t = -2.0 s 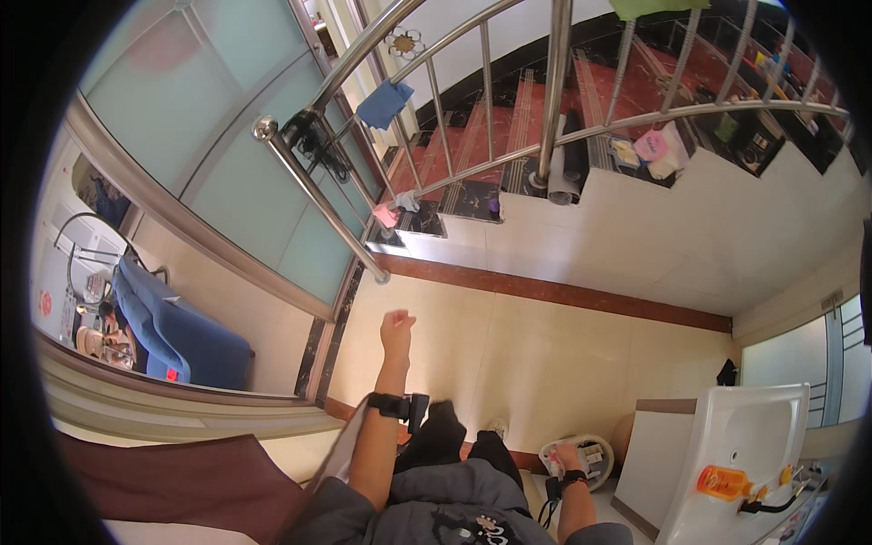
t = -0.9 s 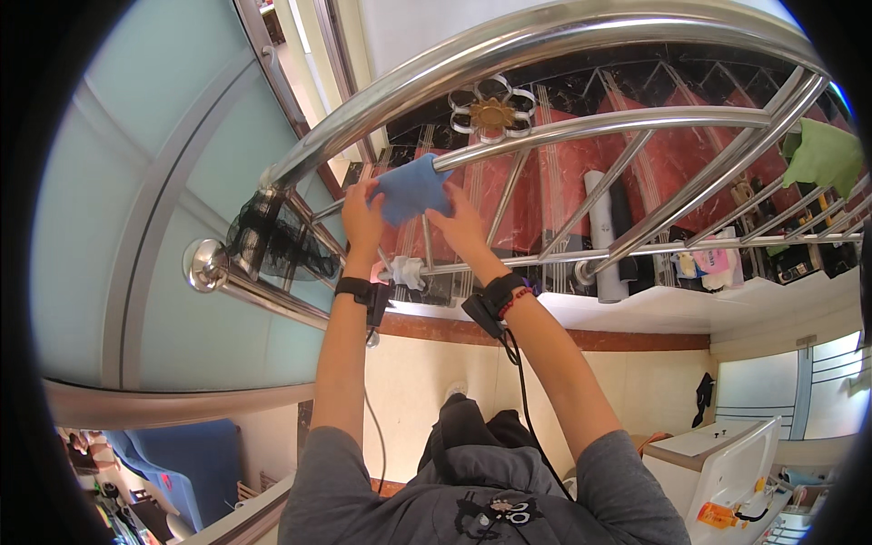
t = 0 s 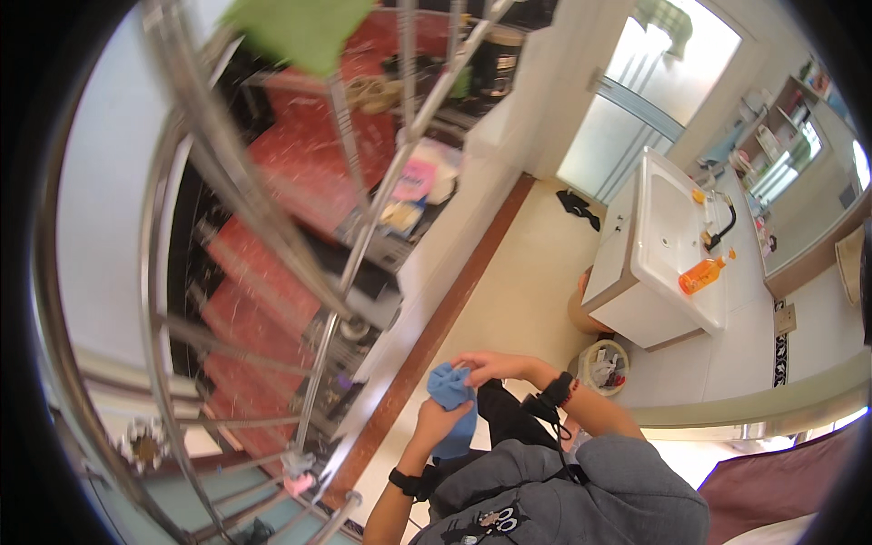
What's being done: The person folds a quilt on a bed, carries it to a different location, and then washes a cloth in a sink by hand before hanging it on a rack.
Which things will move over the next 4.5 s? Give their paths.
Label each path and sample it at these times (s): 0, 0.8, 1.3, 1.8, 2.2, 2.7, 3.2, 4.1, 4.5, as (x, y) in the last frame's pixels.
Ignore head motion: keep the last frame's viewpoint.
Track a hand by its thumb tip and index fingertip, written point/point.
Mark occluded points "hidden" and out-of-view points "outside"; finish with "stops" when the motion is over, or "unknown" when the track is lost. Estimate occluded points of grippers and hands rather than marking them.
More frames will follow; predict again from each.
blue cloth: (451, 399) (618, 183) (675, 172) (694, 193) (696, 192) (699, 198) (700, 183) (705, 197) (705, 204)
left hand: (469, 403)/(459, 386) (621, 160)/(616, 166) (629, 108)/(627, 109) (660, 95)/(661, 97) (661, 97)/(664, 98) (675, 115)/(678, 115) (704, 177)/(706, 185) (708, 192)/(710, 197) (705, 199)/(709, 204)
right hand: (462, 379)/(451, 370) (616, 184)/(614, 184) (677, 166)/(676, 172) (699, 188)/(697, 193) (701, 186)/(699, 193) (705, 192)/(707, 203) (709, 184)/(704, 187) (726, 210)/(726, 211) (725, 206)/(731, 207)

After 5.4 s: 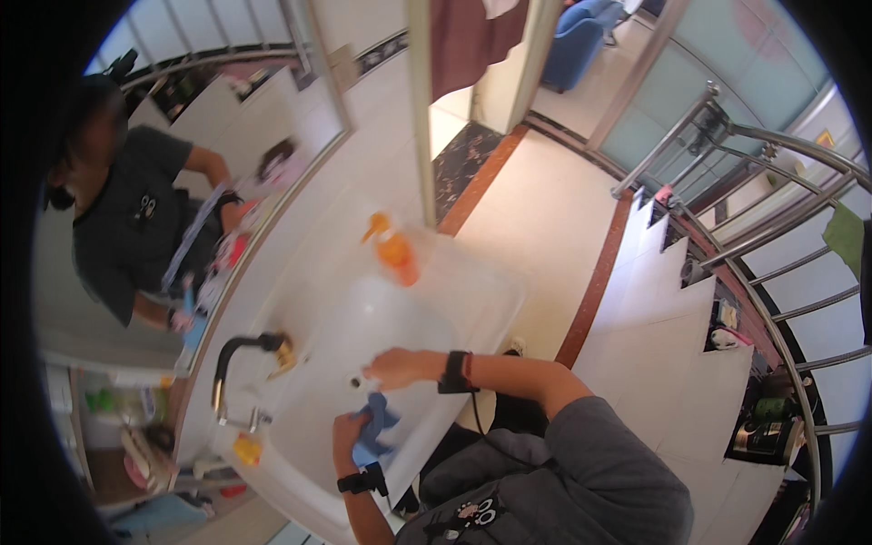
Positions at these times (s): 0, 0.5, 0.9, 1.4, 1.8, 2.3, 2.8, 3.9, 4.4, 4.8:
blue cloth: (372, 429) (536, 234) (608, 132) (619, 55) (627, 50) (619, 30) (639, 30) (736, 96) (769, 132) (795, 170)
left hand: (367, 417)/(357, 419) (535, 219)/(513, 232) (599, 123)/(593, 125) (620, 54)/(615, 56) (629, 48)/(625, 50) (618, 25)/(616, 30) (643, 30)/(640, 28) (737, 98)/(738, 101) (771, 135)/(770, 138) (795, 170)/(797, 175)
right hand: (383, 388)/(372, 377) (573, 214)/(555, 210) (608, 118)/(603, 119) (621, 48)/(620, 52) (632, 46)/(632, 49) (622, 25)/(623, 30) (643, 28)/(640, 31) (739, 98)/(739, 100) (776, 138)/(776, 140) (796, 167)/(796, 171)

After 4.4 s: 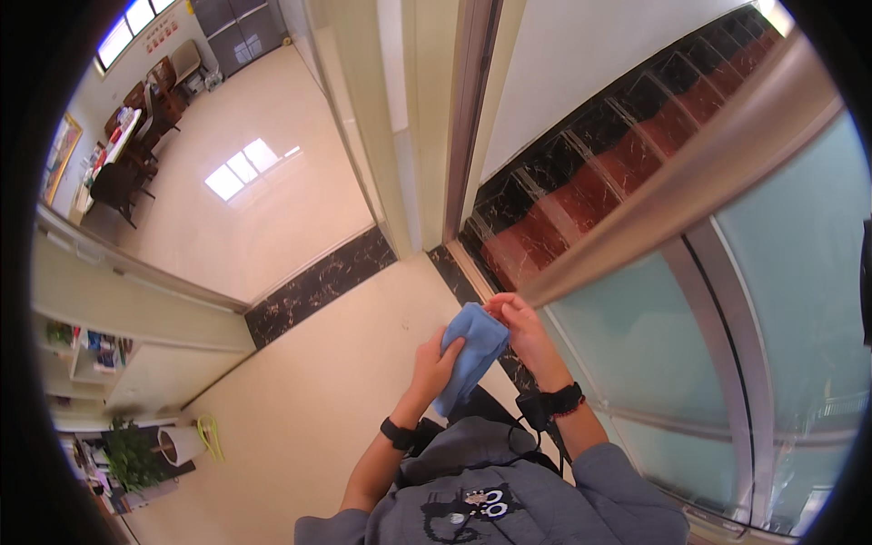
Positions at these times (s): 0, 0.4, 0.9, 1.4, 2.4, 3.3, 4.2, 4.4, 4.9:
blue cloth: (470, 354) (473, 181) (574, 93) (642, 117) (698, 89) (771, 95) (748, 36) (748, 22) (772, 43)
left hand: (459, 340)/(453, 335) (469, 164)/(459, 152) (583, 95)/(580, 73) (652, 108)/(649, 106) (705, 76)/(702, 80) (780, 94)/(777, 96) (742, 21)/(742, 24) outside/(731, 2) (776, 37)/(774, 40)
right hand: (509, 306)/(493, 302) (487, 160)/(481, 157) (576, 75)/(578, 77) (659, 106)/(663, 112) (712, 86)/(712, 86) (782, 79)/(777, 85) (764, 35)/(763, 37) (777, 36)/(778, 37) (776, 32)/(777, 36)

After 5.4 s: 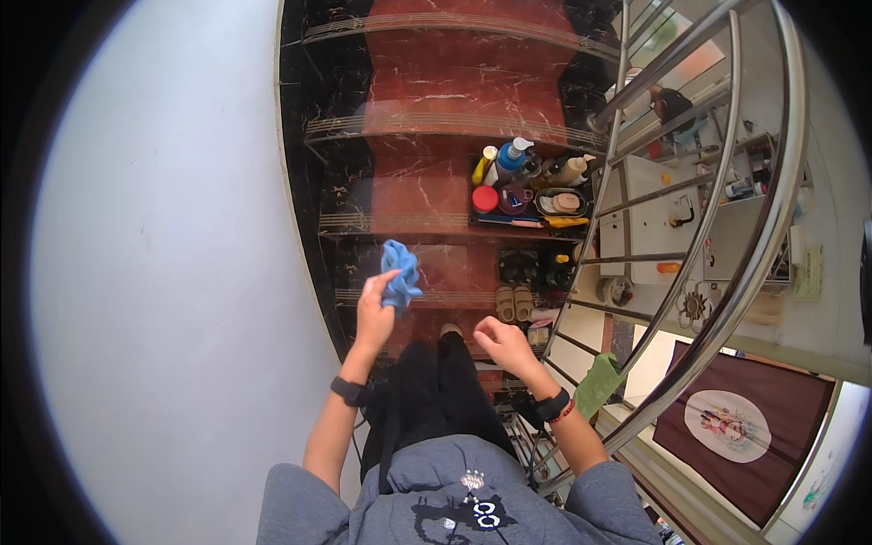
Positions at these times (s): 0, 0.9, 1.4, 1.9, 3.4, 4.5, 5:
blue cloth: (399, 274) (416, 208) (425, 214) (425, 214) (425, 214) (428, 201) (507, 237)
jar with red lid: (485, 199) (485, 199) (502, 204) (504, 209) (511, 197) (519, 190) (519, 190)
purple plastic cup: (515, 199) (515, 199) (525, 204) (533, 205) (535, 198) (543, 194) (543, 194)
blue comb with pink handle: (511, 221) (511, 221) (511, 221) (511, 221) (511, 221) (524, 221) (529, 214)
left hand: (387, 300)/(399, 275) (427, 232)/(427, 216) (501, 218)/(504, 192) (503, 223)/(501, 193) (509, 212)/(508, 186) (432, 215)/(430, 210) (511, 226)/(506, 225)
right hand: (478, 334)/(480, 331) (539, 240)/(542, 238) (529, 219)/(530, 186) (531, 213)/(549, 199) (545, 217)/(551, 194) (516, 230)/(514, 216) (526, 231)/(523, 223)

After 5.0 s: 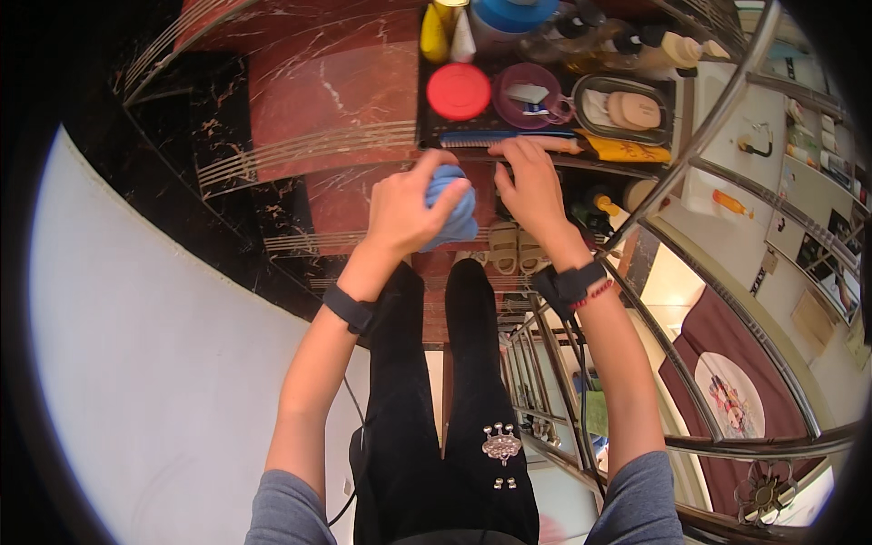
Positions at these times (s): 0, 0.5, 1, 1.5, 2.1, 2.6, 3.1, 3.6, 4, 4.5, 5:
blue cloth: (451, 207) (575, 198) (589, 170) (598, 181) (453, 372) (240, 424) (239, 417) (543, 422) (496, 511) (431, 496) (443, 480)
blue comb with pink handle: (510, 142) (549, 137) (549, 137) (549, 137) (549, 137) (549, 137) (549, 137) hidden hidden hidden hidden
orange-yellow tube: (625, 150) (628, 147) (641, 149) (636, 149) (676, 153) (676, 153) (676, 153) (676, 153) (676, 153) hidden hidden
left hand: (460, 180)/(452, 169) (594, 162)/(579, 127) (595, 117)/(586, 124) (601, 133)/(580, 119) (407, 315)/(416, 344) (198, 373)/(220, 394) (212, 386)/(230, 376) (589, 416)/(591, 404) (500, 517)/(497, 509) (441, 498)/(443, 500) (449, 480)/(450, 480)
right hand: (507, 167)/(501, 149) (636, 163)/(640, 141) (639, 159)/(635, 143) (652, 137)/(664, 137) (573, 363)/(576, 353) outside (632, 504)/(663, 505) (496, 475)/(502, 475) (424, 504)/(428, 499) (420, 495)/(422, 495) (428, 483)/(430, 483)

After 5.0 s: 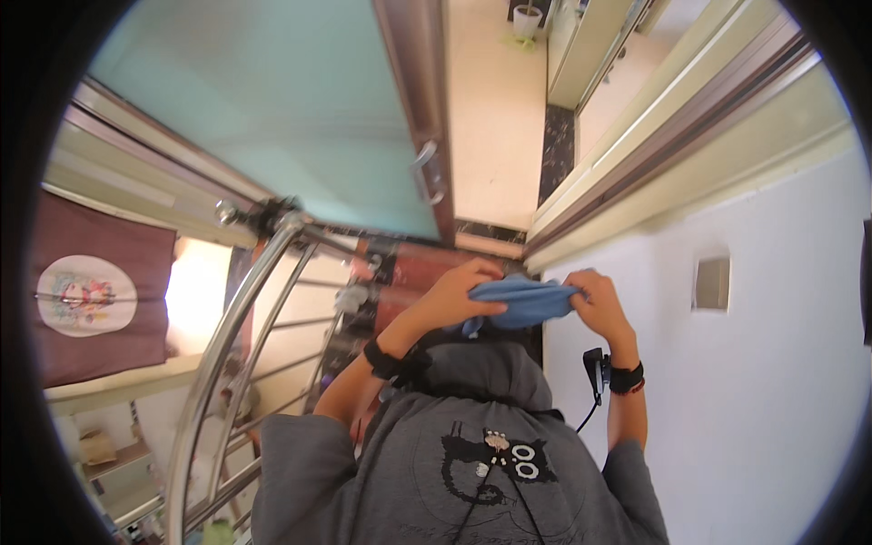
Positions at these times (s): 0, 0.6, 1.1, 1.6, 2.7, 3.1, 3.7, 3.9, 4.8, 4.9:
blue cloth: (519, 302) (523, 230) (509, 175) (502, 205) (447, 203) (456, 10) outside (309, 1) (203, 328) (203, 352)
left hand: (497, 305)/(497, 291) (526, 218)/(518, 194) (509, 181)/(505, 170) (496, 207)/(499, 193) (437, 208)/(437, 205) (448, 25)/(443, 21) outside outside/(308, 2) (207, 329)/(211, 327) (210, 357)/(210, 355)
right hand: (576, 293)/(568, 287) (531, 200)/(527, 200) (516, 184)/(516, 177) (505, 203)/(505, 204) (474, 203)/(471, 197) outside outside (297, 1)/(292, 5) (193, 336)/(197, 340) (193, 358)/(198, 362)

